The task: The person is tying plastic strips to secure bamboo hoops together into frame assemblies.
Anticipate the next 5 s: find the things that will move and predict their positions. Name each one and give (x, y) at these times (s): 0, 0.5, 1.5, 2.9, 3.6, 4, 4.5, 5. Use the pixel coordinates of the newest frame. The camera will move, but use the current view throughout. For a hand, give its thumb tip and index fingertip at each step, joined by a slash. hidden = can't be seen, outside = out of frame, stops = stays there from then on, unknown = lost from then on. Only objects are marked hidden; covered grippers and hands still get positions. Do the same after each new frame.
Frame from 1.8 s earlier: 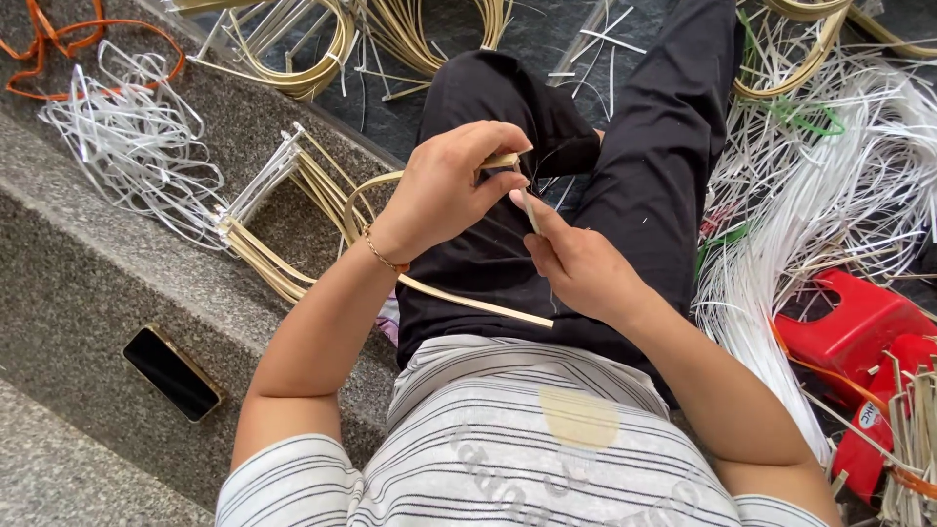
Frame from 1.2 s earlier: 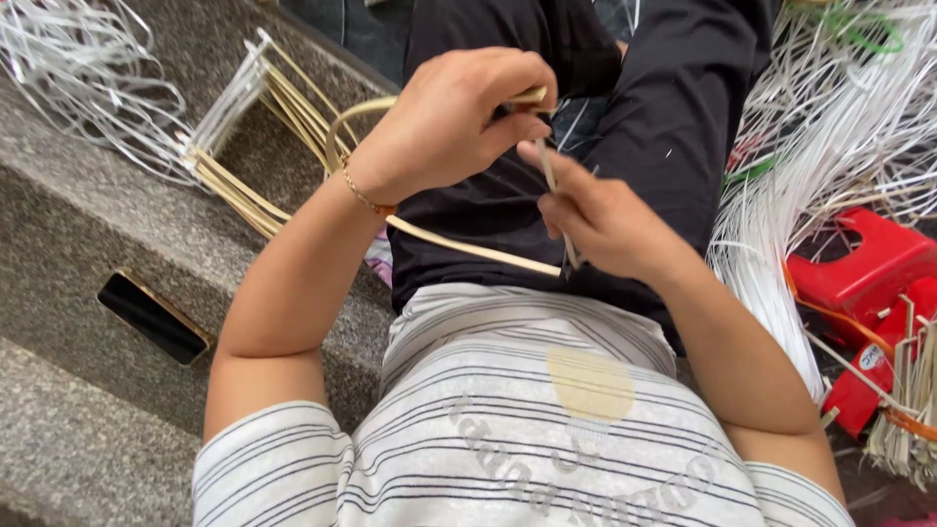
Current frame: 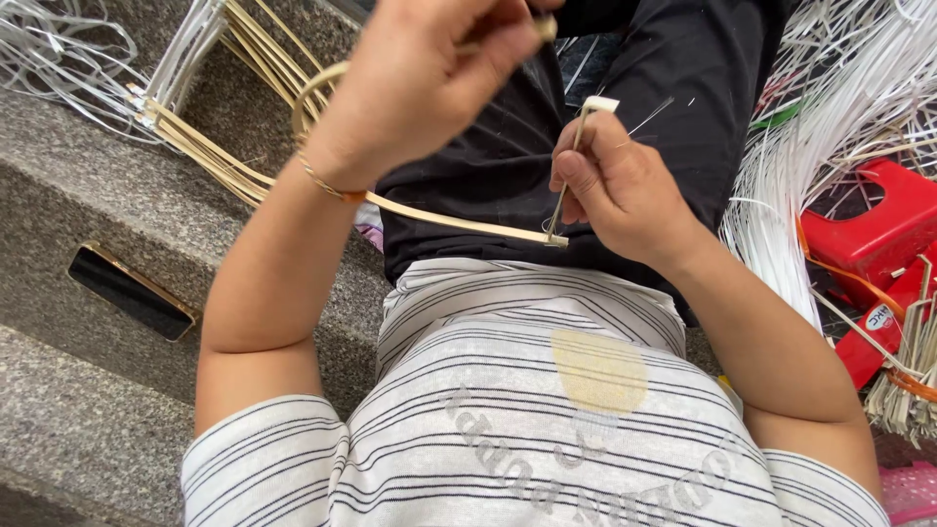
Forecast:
curved bamboo hoop strip: (300, 117) (314, 133) (393, 86) (439, 112) (430, 134) (371, 128) (338, 133) (328, 135)
short bamboo crossbar: (568, 173) (561, 185) (560, 204) (566, 190) (604, 203) (575, 209) (548, 187) (552, 195)
white plastic strip: hidden hidden hidden hidden hidden (693, 132) (680, 78) (741, 110)
left hand: (526, 35)/(533, 29) (583, 106)/(592, 94) (568, 126)/(574, 107) (554, 102)/(554, 100) (597, 120)/(607, 116) (577, 135)/(586, 121) (556, 97)/(557, 90) (576, 126)/(584, 96)
right hand: (561, 155)/(569, 163) (554, 162)/(558, 166) (550, 172)/(541, 154) (730, 274)/(736, 275) (864, 90)/(843, 97) (813, 164)/(783, 179) outside (631, 135)/(650, 112)

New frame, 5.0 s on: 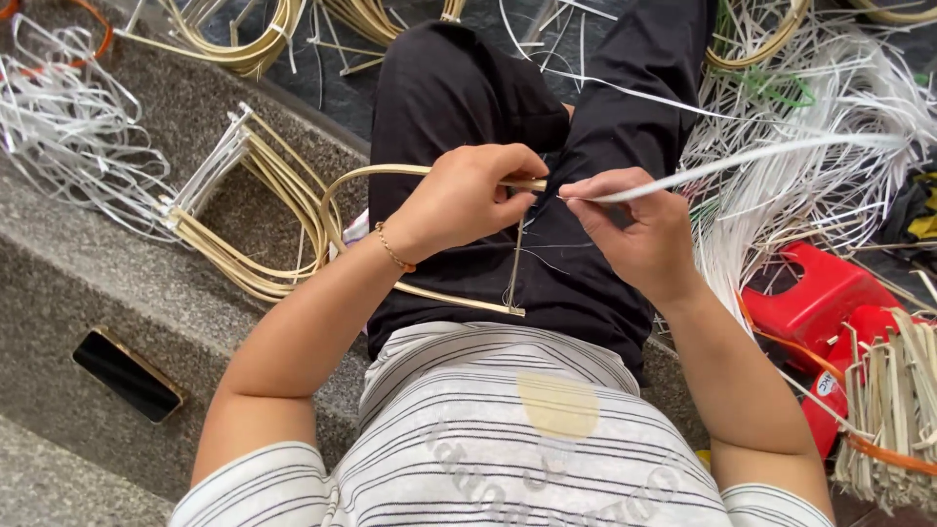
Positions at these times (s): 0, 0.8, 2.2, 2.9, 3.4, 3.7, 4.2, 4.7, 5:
curved bamboo hoop strip: (325, 208) (327, 210) (326, 214) (324, 224) (302, 219) (307, 225) (313, 243) (309, 254) (305, 256)
short bamboo crossbar: (517, 255) (518, 257) (526, 263) (525, 278) (514, 257) (521, 247) (532, 273) (523, 256) (522, 260)
white plastic strip: (659, 184) (627, 252) (550, 137) (596, 112) (536, 224) (532, 228) (558, 205) (546, 236) (541, 243)
left hand: (532, 199)/(537, 175) (541, 199)/(540, 190) (559, 223)/(544, 209) (563, 235)/(530, 229) (525, 205)/(532, 194) (532, 193)/(533, 186) (545, 253)/(547, 242) (525, 212)/(541, 203) (528, 220)/(531, 207)
right hand: (577, 205)/(589, 187) (552, 210)/(556, 211) (566, 201)/(569, 209) (542, 162)/(566, 179) (552, 200)/(555, 202) (534, 266)/(533, 251) (557, 197)/(575, 193) (551, 254)/(550, 251) (538, 268)/(548, 266)

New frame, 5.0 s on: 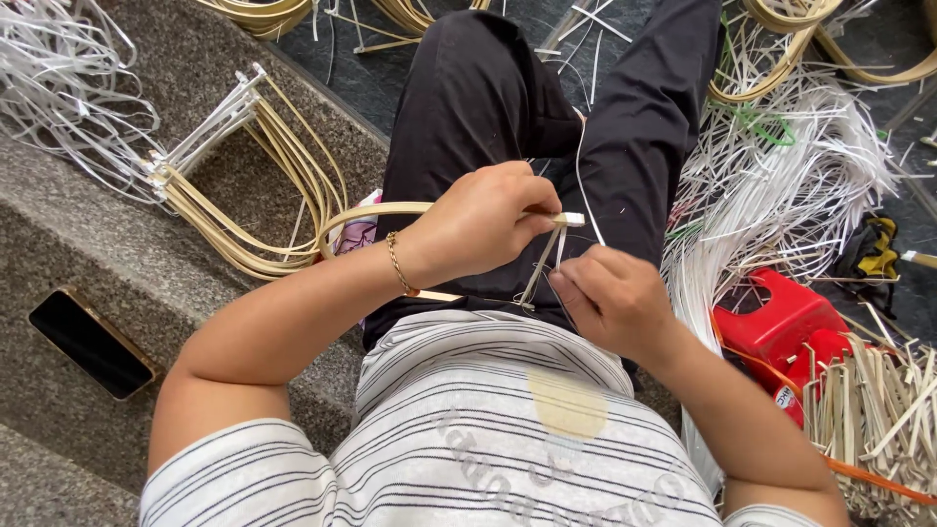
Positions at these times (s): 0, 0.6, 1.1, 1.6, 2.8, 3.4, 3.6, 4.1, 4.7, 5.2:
curved bamboo hoop strip: (322, 234) (328, 220) (353, 266) (354, 269) (339, 195) (355, 194) (333, 197) (353, 267) (344, 242) (378, 267)
short bamboo crossbar: (540, 263) (540, 273) (527, 257) (516, 236) (529, 237) (538, 254) (527, 247) (586, 216) (576, 135) (592, 197)
white plastic strip: (561, 249) (555, 175) (519, 242) (641, 192) (574, 231) (572, 168) (605, 162) (609, 118) (608, 155) (625, 170)
left hand: (552, 225)/(555, 213) (545, 256)/(554, 238) (535, 214)/(539, 203) (518, 177)/(517, 174) (533, 192)/(537, 177) (538, 206)/(547, 193) (541, 196)/(534, 180) (535, 153)/(547, 154) (502, 99)/(478, 96) (539, 144)/(527, 141)
right hand: (555, 274)/(565, 273) (545, 219)/(546, 230) (550, 216)/(562, 210) (869, 233)/(854, 239) (521, 281)/(524, 258) (585, 153)/(572, 166) (717, 145)/(707, 147) (623, 124)/(582, 120) (612, 206)/(596, 202) (699, 238)/(684, 234)

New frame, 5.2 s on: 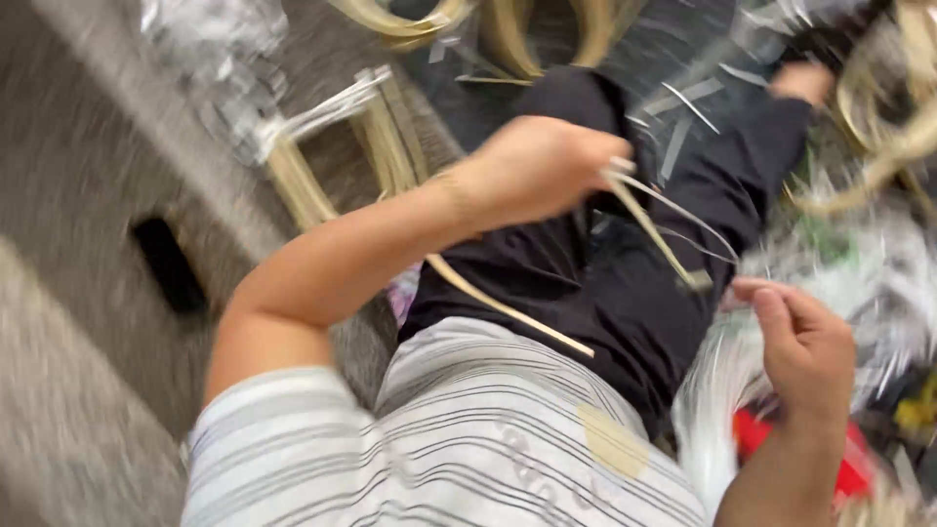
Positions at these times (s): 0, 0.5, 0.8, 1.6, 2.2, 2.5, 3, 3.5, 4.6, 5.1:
curved bamboo hoop strip: (436, 263) (449, 206) (426, 234) (511, 251) (503, 254) (495, 244) (484, 229) (476, 238) (447, 241) (441, 226)
short bamboo crossbar: (651, 231) (668, 288) (638, 248) (678, 310) (683, 306) (711, 279) (676, 282) (668, 304) (657, 176) (628, 273)
white plastic strip: (688, 217) (712, 229) (621, 193) (626, 209) (632, 197) (600, 280) (676, 213) (583, 234) (586, 220) (645, 288)
left hand: (607, 174)/(596, 170) (663, 252)/(676, 237) (591, 205)/(581, 199) (600, 237)/(606, 224) (613, 242)/(604, 232) (636, 227)/(623, 216) (611, 211)/(614, 209) (603, 224)/(591, 218) (590, 145)/(561, 137) (568, 214)/(553, 195)
right hand: (758, 295)/(742, 290) (727, 219)/(724, 223) (650, 192)/(654, 184) (659, 191)/(637, 205) (663, 183)/(638, 201) (598, 330)/(565, 334) (701, 218)/(669, 198) (577, 253)/(548, 258) (632, 290)/(626, 276) (659, 245)/(640, 210)

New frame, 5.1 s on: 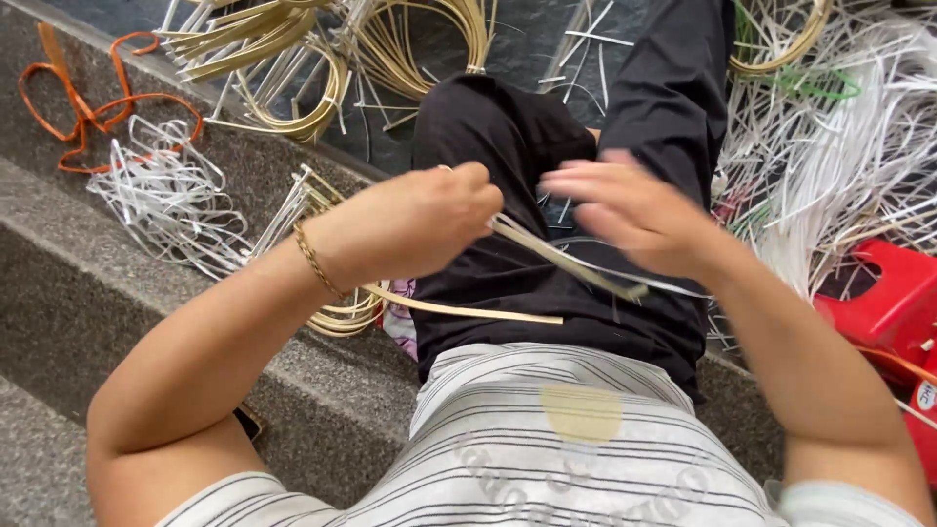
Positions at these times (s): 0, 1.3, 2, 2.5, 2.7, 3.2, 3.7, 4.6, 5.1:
curved bamboo hoop strip: (375, 290) (393, 308) (461, 306) (486, 305) (465, 303) (447, 302) (433, 304) (479, 302) (504, 297)
short bamboo crossbar: (564, 259) (585, 279) (573, 286) (578, 305) (561, 269) (556, 252) (551, 241) (566, 270) (582, 297)
white plastic strip: (586, 266) (515, 252) (538, 197) (519, 247) (524, 228) (543, 229) (537, 253) (554, 194) (539, 256)
left hand: (484, 231)/(466, 219) (505, 259)/(496, 248) (509, 269)/(489, 253) (503, 286)/(495, 267) (492, 260)/(487, 254) (506, 252)/(488, 248) (511, 245)/(492, 241) (511, 257)/(485, 257) (524, 288)/(497, 275)
right hand: (595, 217)/(566, 191) (523, 268)/(507, 272) (552, 183)/(553, 201) (525, 252)/(531, 276) (544, 239)/(544, 244) (572, 236)/(560, 245) (565, 280)/(543, 274) (575, 190)/(569, 193) (546, 256)/(525, 248)

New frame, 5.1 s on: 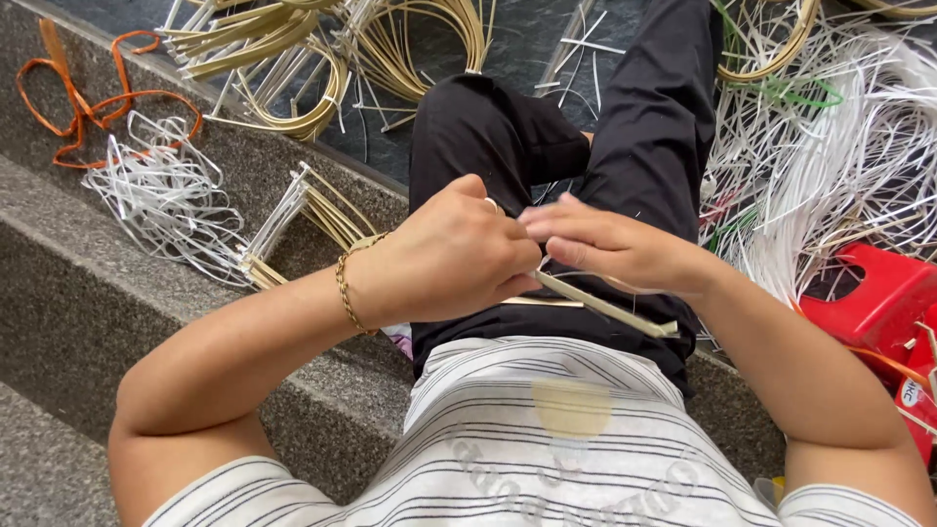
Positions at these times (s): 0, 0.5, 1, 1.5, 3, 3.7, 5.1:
curved bamboo hoop strip: (509, 300) (358, 249) (350, 248) (352, 242) (340, 245) (338, 235) (332, 242)
short bamboo crossbar: (589, 300) (585, 263) (583, 265) (585, 284) (554, 252) (559, 269) (551, 264)
white plastic strip: (543, 261) (543, 286) (540, 276) (545, 271) (569, 235) (549, 264) (571, 258)
left hand: (530, 291)/(503, 277) (523, 252)/(502, 260) (522, 247)/(501, 255) (525, 263)/(507, 263) (525, 256)/(512, 253) (538, 267)/(523, 263) (522, 269)/(511, 262)
right hand: (551, 260)/(529, 252) (559, 322)/(546, 328) (547, 305)/(530, 307) (545, 278)/(535, 288) (600, 235)/(591, 253) (556, 253)/(547, 265) (594, 263)/(579, 272)

